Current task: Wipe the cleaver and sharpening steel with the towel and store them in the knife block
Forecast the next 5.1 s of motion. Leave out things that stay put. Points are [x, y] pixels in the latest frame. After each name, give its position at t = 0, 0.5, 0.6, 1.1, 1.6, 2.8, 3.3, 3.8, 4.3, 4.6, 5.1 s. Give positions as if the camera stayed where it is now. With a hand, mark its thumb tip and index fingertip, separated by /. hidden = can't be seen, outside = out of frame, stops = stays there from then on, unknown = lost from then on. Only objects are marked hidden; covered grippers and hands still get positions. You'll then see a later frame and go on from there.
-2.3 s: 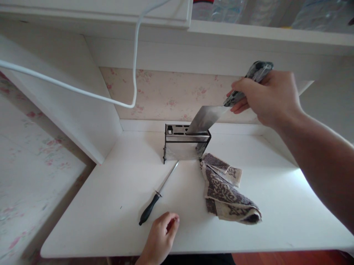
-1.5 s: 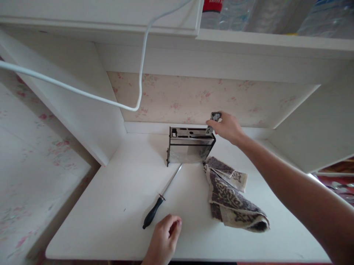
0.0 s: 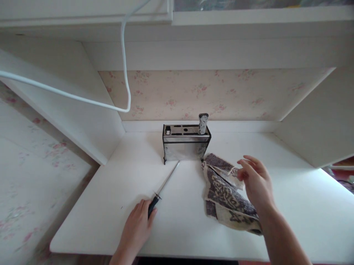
black-handled sharpening steel: [158, 196] [150, 205] [149, 200] [136, 165] [154, 129] [184, 94] [185, 120] stops
patterned gray-brown towel: [228, 195] [231, 197] [230, 197] [230, 197] [229, 198] [230, 197] [229, 196] [224, 200] [196, 203] [198, 201] [201, 199]
left hand: [154, 209]/[153, 204] [138, 226]/[141, 214] unknown
right hand: [241, 161]/[243, 157] [246, 185]/[243, 187] [245, 185]/[242, 187] [246, 186]/[242, 187] [245, 188]/[241, 189] [244, 189]/[240, 188] [244, 188]/[240, 188] [230, 191]/[231, 180] [209, 200]/[209, 186] [211, 196]/[211, 184] [230, 173]/[227, 173]

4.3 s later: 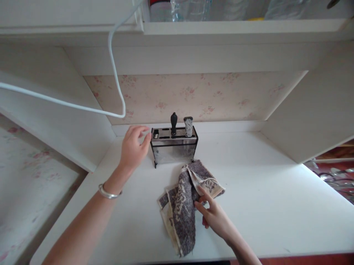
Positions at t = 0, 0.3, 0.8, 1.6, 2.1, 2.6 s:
patterned gray-brown towel: [185, 206] [187, 204] [190, 201] [182, 215] [185, 216] [187, 215]
left hand: [152, 137]/[151, 133] [175, 191]/[175, 185] [193, 183]/[189, 172] [168, 198]/[174, 181] [169, 199]/[167, 199] [166, 218]/[166, 205]
right hand: [197, 202]/[198, 188] [200, 197]/[200, 186] [217, 174]/[215, 173] [206, 207]/[204, 196] [205, 204]/[205, 193] [202, 205]/[207, 187]

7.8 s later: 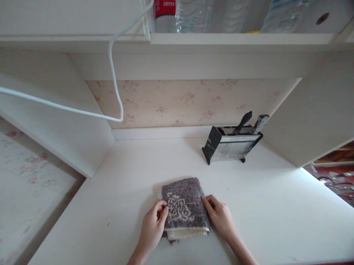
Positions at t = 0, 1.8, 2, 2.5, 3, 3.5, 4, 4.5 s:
patterned gray-brown towel: [184, 208] [263, 202] [266, 205] stops
left hand: [169, 207]/[169, 207] [172, 216]/[175, 215] [172, 216]/[175, 214] [173, 216]/[177, 214] [173, 216]/[178, 216] stops
right hand: [203, 198]/[206, 208] [281, 196]/[285, 189] [263, 190]/[266, 187] [198, 208]/[206, 219] [197, 209]/[202, 218] stops

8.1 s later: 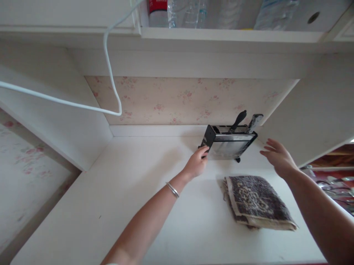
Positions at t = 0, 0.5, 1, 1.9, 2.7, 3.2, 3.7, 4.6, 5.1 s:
cleaver with mottled handle: [254, 124] [254, 124] [254, 124] [254, 124] [169, 119] [165, 120] [166, 112] [158, 105] [116, 163]
black-handled sharpening steel: [237, 122] [237, 122] [237, 122] [237, 122] [156, 112] [144, 102] [124, 86] [43, 130] [64, 172]
steel and black knife block: [228, 144] [229, 143] [207, 135] [157, 138] stops
left hand: [207, 158]/[210, 147] [216, 152]/[212, 134] [182, 147]/[184, 122] [137, 145]/[142, 129] [156, 103]/[155, 103] unknown
right hand: [260, 149]/[265, 140] [250, 149]/[242, 137] [231, 148]/[220, 129] [168, 144]/[165, 129] [160, 115]/[166, 118] [155, 115]/[160, 116] [156, 102]/[160, 105] [150, 104]/[153, 93] [126, 178]/[117, 170]

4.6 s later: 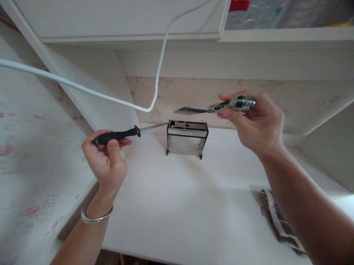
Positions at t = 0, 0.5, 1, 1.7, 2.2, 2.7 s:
cleaver with mottled handle: [210, 109] [166, 163] [151, 166] [144, 164] stops
black-handled sharpening steel: [136, 131] [123, 165] [128, 169] [130, 167] stops
left hand: [118, 140]/[107, 134] [121, 176]/[111, 172] [129, 180]/[127, 178] [129, 180]/[126, 175] [131, 180]/[127, 175] [148, 191]/[148, 185]
right hand: [225, 111]/[230, 99] [176, 179]/[174, 171] [157, 182]/[148, 179] [150, 189]/[141, 181] unknown

